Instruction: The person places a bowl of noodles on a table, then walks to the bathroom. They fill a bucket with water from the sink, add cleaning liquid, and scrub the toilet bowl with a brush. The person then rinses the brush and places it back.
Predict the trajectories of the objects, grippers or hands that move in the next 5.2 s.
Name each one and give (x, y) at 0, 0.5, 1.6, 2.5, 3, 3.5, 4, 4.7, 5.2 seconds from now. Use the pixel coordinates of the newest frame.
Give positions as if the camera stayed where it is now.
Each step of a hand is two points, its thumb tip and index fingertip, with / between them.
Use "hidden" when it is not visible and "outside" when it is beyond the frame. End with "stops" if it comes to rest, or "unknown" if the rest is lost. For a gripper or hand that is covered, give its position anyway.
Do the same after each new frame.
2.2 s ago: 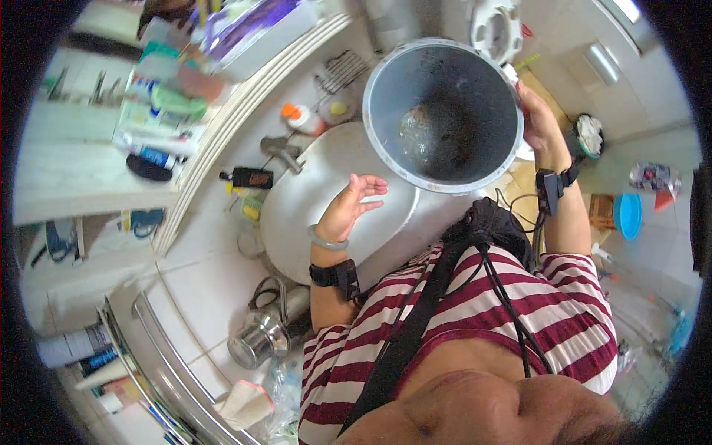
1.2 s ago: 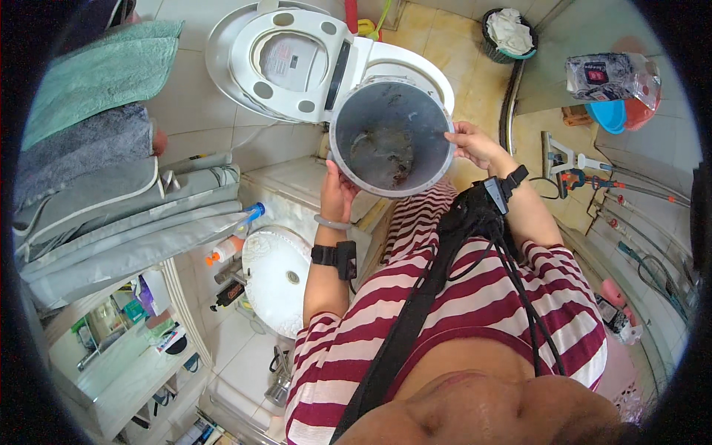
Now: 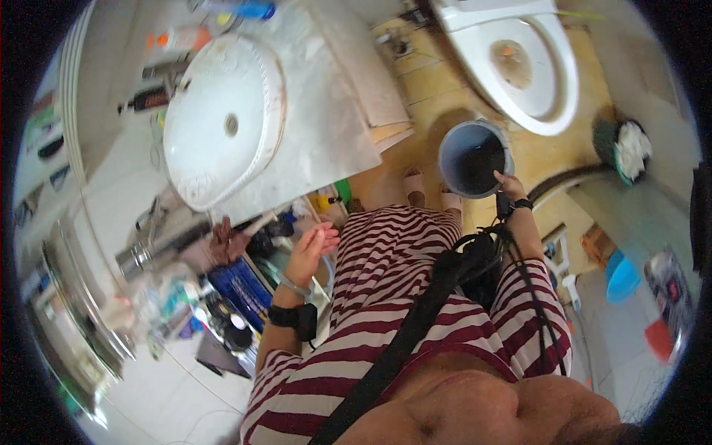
blue spray bottle with white trigger: hidden hidden hidden (330, 218) (442, 216) (465, 181) (470, 177) (515, 194) (479, 199)
left hand: (319, 231)/(330, 227) (325, 263)/(338, 258) (339, 200)/(329, 201) (339, 233)/(332, 233) (405, 205)/(395, 171) (397, 260)/(414, 264) (426, 259)/(439, 263) (419, 269)/(432, 271) (423, 275)/(436, 281)
right hand: (494, 173)/(493, 175) (500, 159)/(500, 160) (549, 184)/(562, 181) (412, 208)/(407, 187) (438, 204)/(439, 183) (489, 173)/(493, 168) (491, 167)/(495, 165) (513, 166)/(518, 162) (468, 174)/(471, 167)

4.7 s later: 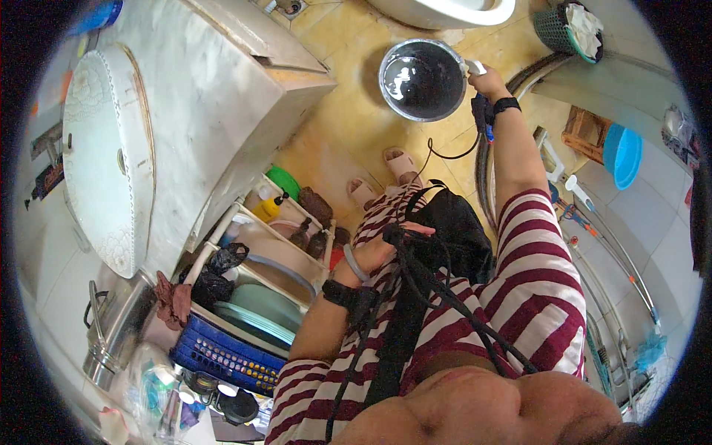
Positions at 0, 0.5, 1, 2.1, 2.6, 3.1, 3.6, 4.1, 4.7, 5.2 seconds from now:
blue spray bottle with white trigger: (482, 108) (444, 127) (427, 132) (400, 112) (266, 206) hidden hidden hidden hidden hidden
metal faucet handle: (41, 146) (41, 146) (41, 146) (41, 146) (41, 146) (41, 146) (41, 146) (41, 146) (60, 118) (69, 117)
left hand: (410, 237)/(429, 233) (419, 243)/(438, 243) (418, 236)/(443, 245) (433, 241)/(449, 239) (292, 320)/(332, 296) (289, 317)/(300, 295) (226, 332)/(244, 287) (32, 206)/(42, 186) (54, 168)/(65, 140) (90, 149)/(90, 150)
right hand: (467, 78)/(471, 72) (420, 103)/(421, 95) (413, 98)/(411, 98) (406, 123)/(398, 103) (267, 186)/(274, 187) (278, 226)/(277, 224) (175, 228)/(211, 247) (77, 145)/(81, 154) (120, 127)/(123, 128) (107, 156)/(109, 149)

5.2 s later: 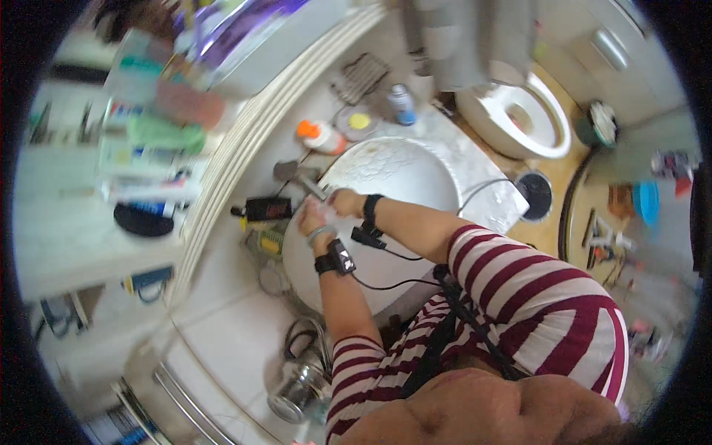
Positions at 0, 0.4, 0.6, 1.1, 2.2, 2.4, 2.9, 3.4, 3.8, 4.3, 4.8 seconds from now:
lime green toilet brush: hidden (535, 58) (535, 58) (535, 58) (535, 58) (535, 58) (535, 58) (535, 58) (535, 58) (523, 60) (519, 73)
left hand: (316, 208)/(306, 210) (333, 176)/(300, 162) (322, 191)/(294, 180) (427, 245)/(407, 216) (530, 218)/(519, 191) (551, 229)/(536, 206) (554, 204)/(535, 187) (608, 134)/(592, 110) (617, 117)/(590, 89) unknown
right hand: (331, 221)/(330, 217) (378, 178)/(382, 178) (497, 108)/(491, 115) (659, 230)/(660, 224) (649, 183)/(649, 167) (641, 152)/(638, 143) (619, 105)/(614, 104) (590, 68)/(588, 71) (568, 65)/(567, 61) (543, 63)/(537, 52) (540, 75)/(535, 71)

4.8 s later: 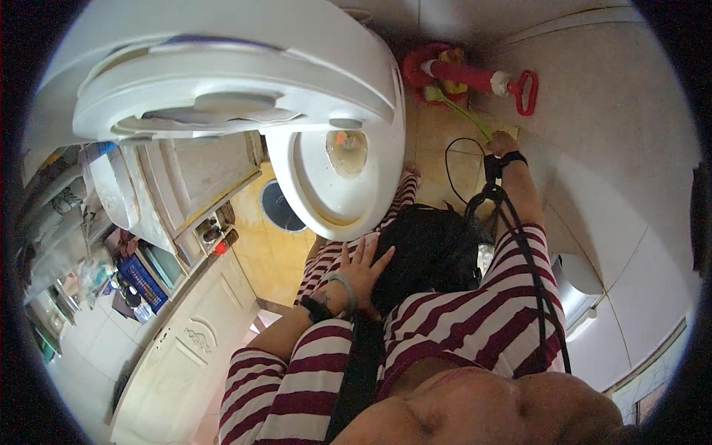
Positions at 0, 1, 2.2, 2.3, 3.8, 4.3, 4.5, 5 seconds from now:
lime green toilet brush: (462, 112) (400, 258) (289, 211) (289, 211) (299, 206) (309, 194) (299, 217) (305, 205)
right hand: (490, 147)/(498, 136) (435, 277)/(445, 278) (305, 219)/(311, 221) (305, 217)/(311, 219) (309, 219)/(318, 221) (315, 218)/(321, 214) (313, 227)/(319, 225) (311, 216)/(318, 215)

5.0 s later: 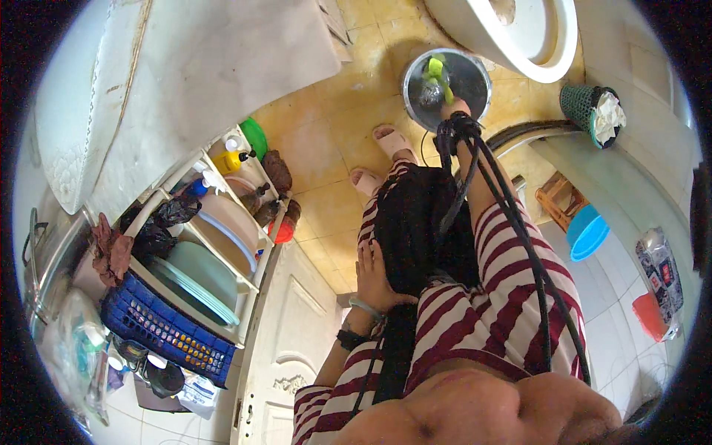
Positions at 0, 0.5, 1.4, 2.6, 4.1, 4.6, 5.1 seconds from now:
lime green toilet brush: (443, 82) (460, 70) (443, 83) (448, 92) (439, 81) (454, 91) (455, 113)
right hand: (444, 105)/(448, 105) (479, 102)/(483, 99) (456, 103)/(451, 111) (459, 116)/(450, 119) (456, 103)/(460, 108) (455, 119)/(458, 119) (474, 132)/(478, 134)

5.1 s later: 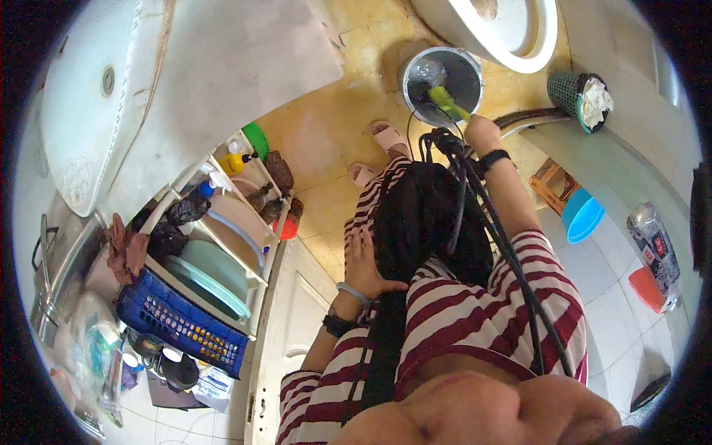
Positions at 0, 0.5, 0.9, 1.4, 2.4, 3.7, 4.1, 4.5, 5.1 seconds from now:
lime green toilet brush: (451, 106) (432, 91) (468, 104) (430, 100) (448, 105) (535, 104) (627, 70) outside hidden
right hand: (469, 124)/(473, 125) (439, 117)/(440, 116) (483, 135)/(487, 134) (438, 114)/(440, 115) (448, 130)/(452, 131) (544, 156)/(541, 157) (627, 97)/(622, 94) outside (617, 13)/(602, 6)

